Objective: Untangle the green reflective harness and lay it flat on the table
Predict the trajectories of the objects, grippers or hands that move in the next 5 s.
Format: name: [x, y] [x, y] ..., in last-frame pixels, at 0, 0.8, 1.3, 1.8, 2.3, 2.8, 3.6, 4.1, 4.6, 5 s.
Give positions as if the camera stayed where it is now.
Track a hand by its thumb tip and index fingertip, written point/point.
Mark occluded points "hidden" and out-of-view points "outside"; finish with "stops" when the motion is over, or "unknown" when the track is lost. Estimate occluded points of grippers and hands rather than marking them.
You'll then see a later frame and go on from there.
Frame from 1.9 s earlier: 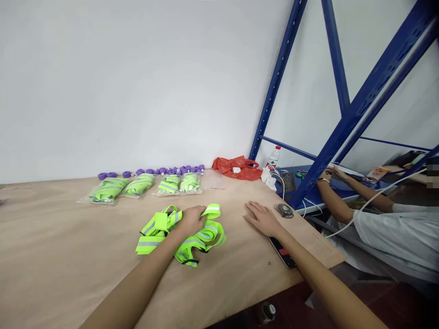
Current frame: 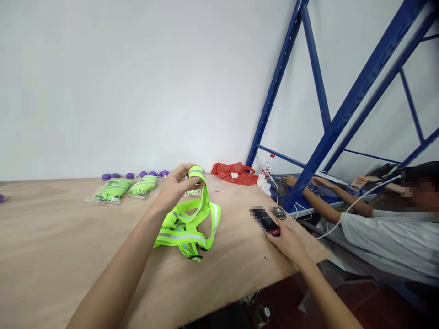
green reflective harness: [191, 220] [187, 229] stops
left hand: [200, 177]/[199, 170] [215, 207]/[211, 199] [215, 211]/[212, 205] stops
right hand: [268, 230]/[275, 217] [260, 212]/[256, 208] [265, 213]/[260, 209] [266, 211]/[259, 208] [269, 211]/[262, 212] [271, 211]/[263, 210] [268, 211]/[261, 212] [274, 209]/[266, 210] stops

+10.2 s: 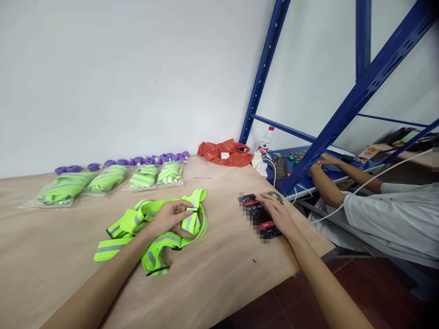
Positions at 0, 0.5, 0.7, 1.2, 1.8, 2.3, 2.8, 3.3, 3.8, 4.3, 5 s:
left hand: [195, 211]/[194, 208] [194, 213]/[193, 209] [193, 212]/[192, 212] [190, 206]/[190, 213] [192, 210]/[192, 211] [193, 213]/[197, 211] [193, 213]/[197, 210] [193, 212]/[197, 210] [193, 210]/[194, 208] [192, 212]/[194, 208] [189, 213]/[192, 200]
right hand: [265, 200]/[256, 198] [263, 201]/[254, 199] [261, 202]/[253, 199] [261, 202]/[253, 200] [261, 203]/[253, 200] [261, 202]/[253, 200] [261, 202]/[253, 199] [261, 202]/[253, 200] [261, 201]/[254, 198] [266, 217]/[259, 200] [260, 209]/[254, 202]

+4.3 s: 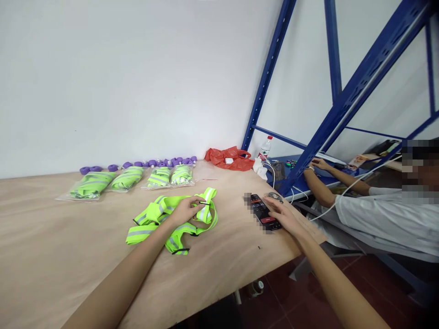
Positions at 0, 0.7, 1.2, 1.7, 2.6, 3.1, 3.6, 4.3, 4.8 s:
green reflective harness: [174, 220] [177, 221] [174, 220] [170, 206] [170, 197] [165, 197] [147, 189] [137, 188] [152, 209]
left hand: [207, 204]/[206, 203] [205, 205]/[205, 196] [184, 200]/[178, 206] [168, 196]/[173, 190] [112, 157]/[121, 171] [93, 163]/[105, 171] outside outside [119, 145]/[106, 130]
right hand: [268, 212]/[262, 198] [264, 203]/[258, 198] [195, 236]/[182, 231] [188, 175]/[176, 175] [199, 155]/[197, 139] [202, 152]/[203, 135] [210, 159]/[204, 151] [199, 159]/[202, 164] [166, 189]/[157, 156]

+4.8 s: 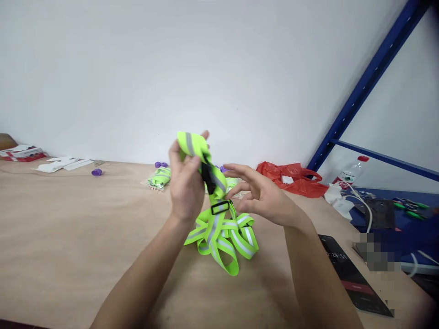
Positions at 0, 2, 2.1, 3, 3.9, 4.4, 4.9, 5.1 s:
green reflective harness: [218, 224] [312, 216] [302, 213] [228, 203] [233, 193] [220, 202] [208, 249] [204, 265]
left hand: [201, 153]/[193, 138] [234, 205]/[226, 204] unknown
right hand: [231, 205]/[223, 166] [414, 162]/[401, 165] [380, 151]/[389, 139] [338, 154]/[348, 157] [427, 149]/outside [367, 166]/[368, 162] [372, 239]/[368, 228] [336, 243]/[333, 231]

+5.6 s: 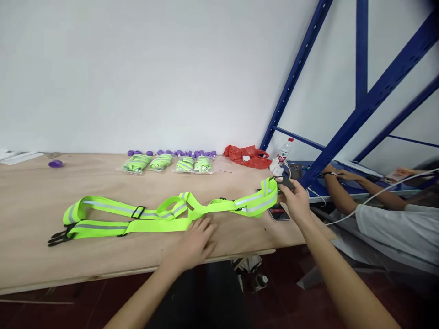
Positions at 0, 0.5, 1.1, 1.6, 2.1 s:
green reflective harness: [184, 210] [188, 197] [185, 203] stops
left hand: [213, 242]/[220, 227] [209, 208]/[208, 200] [197, 230]/[192, 228] [228, 255]/[229, 231] [233, 261]/[231, 230]
right hand: [277, 185]/[281, 182] [279, 200]/[280, 193] [267, 218]/[273, 209] [276, 214]/[277, 207] [268, 218]/[262, 216]

